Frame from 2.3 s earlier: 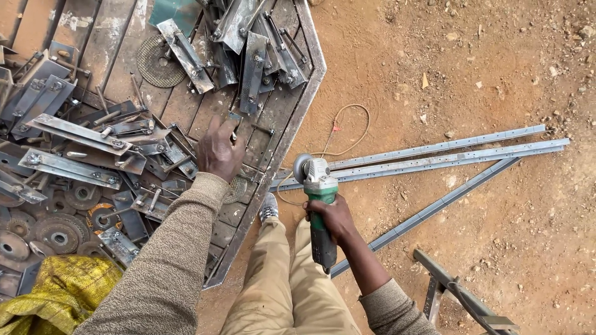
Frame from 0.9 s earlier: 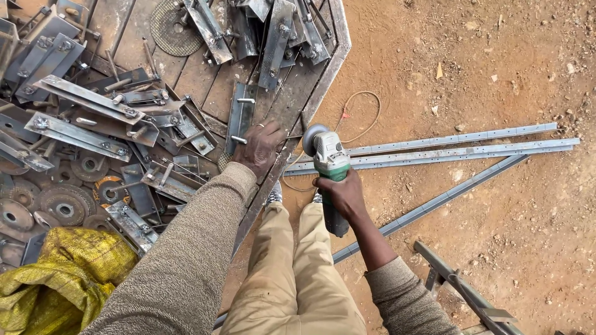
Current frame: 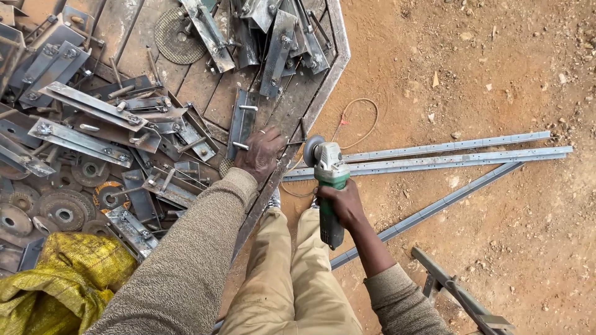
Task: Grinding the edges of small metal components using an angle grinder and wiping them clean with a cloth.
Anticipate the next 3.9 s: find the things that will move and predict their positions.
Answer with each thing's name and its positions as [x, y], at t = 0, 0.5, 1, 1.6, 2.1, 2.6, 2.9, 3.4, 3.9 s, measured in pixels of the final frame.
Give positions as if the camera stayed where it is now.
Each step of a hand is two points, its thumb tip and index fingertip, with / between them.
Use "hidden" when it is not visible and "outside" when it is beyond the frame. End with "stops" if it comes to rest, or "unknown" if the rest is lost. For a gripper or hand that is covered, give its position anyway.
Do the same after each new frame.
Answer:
green angle grinder: [331, 189] [331, 199] [332, 187] [332, 184] [329, 204] [328, 187] [336, 192] [326, 189] [339, 187]
left hand: [278, 143]/[285, 146] [278, 144]/[282, 149] [279, 143]/[282, 148] [281, 142]/[284, 146] [281, 140]/[284, 143] [279, 142]/[282, 146] [279, 141]/[283, 146] [281, 141]/[281, 146] [294, 144]/[293, 142]
right hand: [313, 191]/[321, 186] [314, 201]/[320, 197] [318, 193]/[324, 186] [317, 192]/[323, 184] [312, 205]/[318, 202] [315, 187]/[318, 181] [324, 192]/[327, 184] [317, 185]/[315, 182] [317, 192]/[327, 186]

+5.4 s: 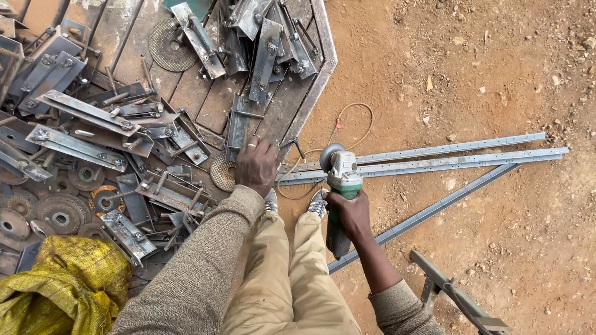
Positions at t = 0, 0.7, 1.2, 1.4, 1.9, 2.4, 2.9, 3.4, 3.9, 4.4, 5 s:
green angle grinder: [343, 195] [332, 193] [349, 199] [338, 195] [339, 186] [342, 190] [340, 195] [339, 193] [305, 194] [275, 216] [298, 252]
flat metal strip with two bolts: [286, 144] [286, 155] [290, 150] [290, 150] [290, 150] [292, 151] [292, 152] [267, 156] [253, 230] [214, 255] [173, 240]
left hand: [271, 154]/[274, 154] [274, 161]/[280, 158] [272, 160]/[276, 162] [272, 160]/[275, 162] [273, 159]/[278, 161] [273, 160]/[277, 162] [274, 161]/[278, 163] [264, 171]/[266, 167] [284, 249]/[271, 235] [235, 261]/[235, 244] [249, 141]/[248, 141]
right hand: [324, 197]/[335, 192] [315, 192]/[320, 186] [333, 197]/[337, 194] [323, 194]/[327, 190] [324, 183]/[325, 182] [328, 183]/[328, 184] [328, 186]/[326, 188] [334, 179]/[331, 180] [305, 170]/[304, 173] [279, 198]/[279, 194] [333, 230]/[288, 222]

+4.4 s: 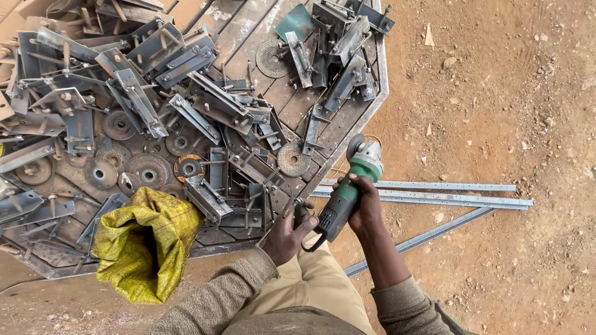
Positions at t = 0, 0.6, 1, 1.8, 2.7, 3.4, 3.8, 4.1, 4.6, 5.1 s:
green angle grinder: [349, 189] [381, 206] [375, 175] [309, 119] [321, 129] stops
flat metal strip with two bolts: [298, 212] [270, 195] [254, 185] [262, 254] [339, 241] [291, 267] [275, 291] [336, 253] [300, 305] [310, 296]
steel angle bracket with bolts: [314, 129] [313, 123] [267, 171] [267, 229] [324, 233] [244, 232] [224, 220] [232, 273] [252, 313] [268, 320]
left hand: [317, 217]/[314, 207] [309, 141]/[305, 141] [271, 173]/[269, 180] [271, 239]/[270, 236] [329, 241]/[323, 226] [271, 236]/[247, 206] [168, 218]/[185, 180] [214, 240]/[251, 244] [235, 275]/[276, 266] [255, 282]/[276, 279]
right hand: [349, 178]/[345, 177] [400, 198]/[364, 192] [392, 171]/[364, 169] [315, 143]/[314, 117] [316, 200]/[303, 197] [275, 281]/[282, 279] [286, 308]/[287, 305] [349, 289]/[334, 278] outside/[291, 317] [321, 330]/[306, 311]

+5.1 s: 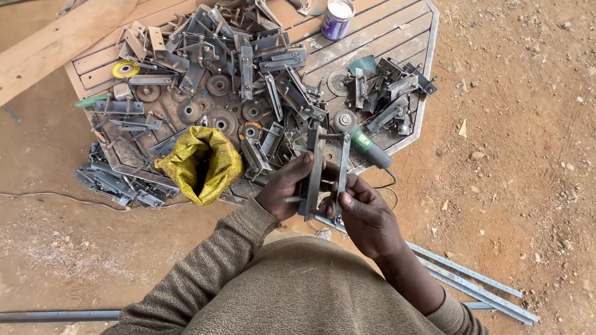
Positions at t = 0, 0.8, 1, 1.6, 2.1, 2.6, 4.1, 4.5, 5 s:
flat metal strip with two bolts: [343, 172] [301, 190] [273, 192] hidden hidden hidden hidden hidden hidden
steel angle bracket with bolts: [314, 172] [285, 192] [257, 194] [156, 184] [141, 194] [150, 197] [125, 188] [115, 183] [119, 181]
yellow woven sack: [200, 164] [200, 164] [200, 164] [208, 177] [198, 170] [194, 170] [187, 169] [178, 166] [179, 162]
left hand: [312, 152]/[321, 164] [303, 178]/[296, 155] [270, 181]/[267, 172] [184, 182]/[146, 187] [154, 206]/[140, 198] [164, 209]/[148, 200] [140, 199]/[119, 189] [133, 194]/[114, 186] [135, 193]/[113, 184]
right hand: [342, 197]/[335, 185] [303, 206]/[308, 202] [280, 202]/[278, 200] [211, 180]/[213, 179] [210, 189]/[218, 190] [197, 190]/[204, 191] [215, 206]/[220, 205] [162, 183]/[169, 183] [164, 173]/[171, 174]

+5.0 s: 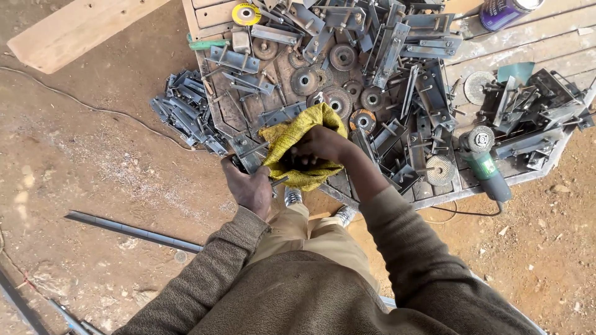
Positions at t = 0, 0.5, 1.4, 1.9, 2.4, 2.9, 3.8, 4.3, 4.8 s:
steel angle bracket with bolts: [249, 154] [258, 157] [243, 154] [240, 152] [246, 164] [244, 171] [250, 171] [243, 161] [252, 161]
yellow woven sack: [305, 145] [305, 148] [297, 146] [297, 145] [298, 147] [298, 147] [293, 149] [295, 149] [301, 147]
left hand: [262, 171]/[243, 156] [270, 174]/[250, 161] [259, 167]/[238, 156] [258, 168]/[234, 154] [265, 179]/[245, 167] [264, 184]/[243, 173] [264, 187]/[248, 176] [257, 173]/[237, 163] [266, 166]/[257, 161]
right hand: [291, 154]/[293, 155] [415, 188]/[423, 174] [289, 163]/[291, 165] [311, 174]/[311, 176] [305, 179]/[303, 181] [305, 177]/[303, 177] [281, 149]/[279, 146] [293, 152]/[293, 148] [297, 152]/[298, 152]

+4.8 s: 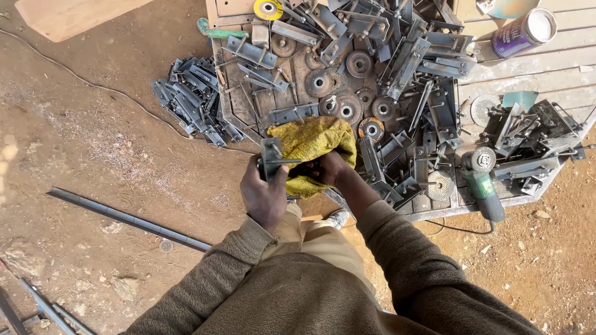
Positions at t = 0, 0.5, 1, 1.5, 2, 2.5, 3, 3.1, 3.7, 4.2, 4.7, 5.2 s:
steel angle bracket with bolts: [271, 159] [308, 141] [299, 137] [287, 141] [290, 161] [299, 165] [293, 145] [301, 150] [308, 153] [323, 170] [355, 186] [366, 185]
handful of small metal nuts: hidden hidden [315, 160] [318, 159] [323, 161] [336, 166] [342, 169] [340, 168] [348, 168] [382, 179] [389, 193] [396, 194]
left hand: [285, 166]/[275, 160] [298, 154]/[296, 148] [294, 152]/[290, 141] [292, 154]/[287, 143] [301, 170]/[296, 167] [329, 162]/[316, 152] [304, 155]/[292, 150] [312, 163]/[299, 153] [319, 168]/[308, 162] [327, 164]/[321, 162] [367, 183]/[356, 179] [380, 179]/[367, 180]
right hand: [307, 155]/[307, 155] [302, 149]/[299, 149] [319, 143]/[307, 144] [324, 144]/[313, 145] [329, 145]/[314, 148] [340, 148]/[326, 150] [348, 154]/[330, 155] [352, 149]/[331, 150] [357, 158]/[342, 152] [379, 174]/[376, 175] [392, 190]/[384, 186] [402, 195]/[392, 183]

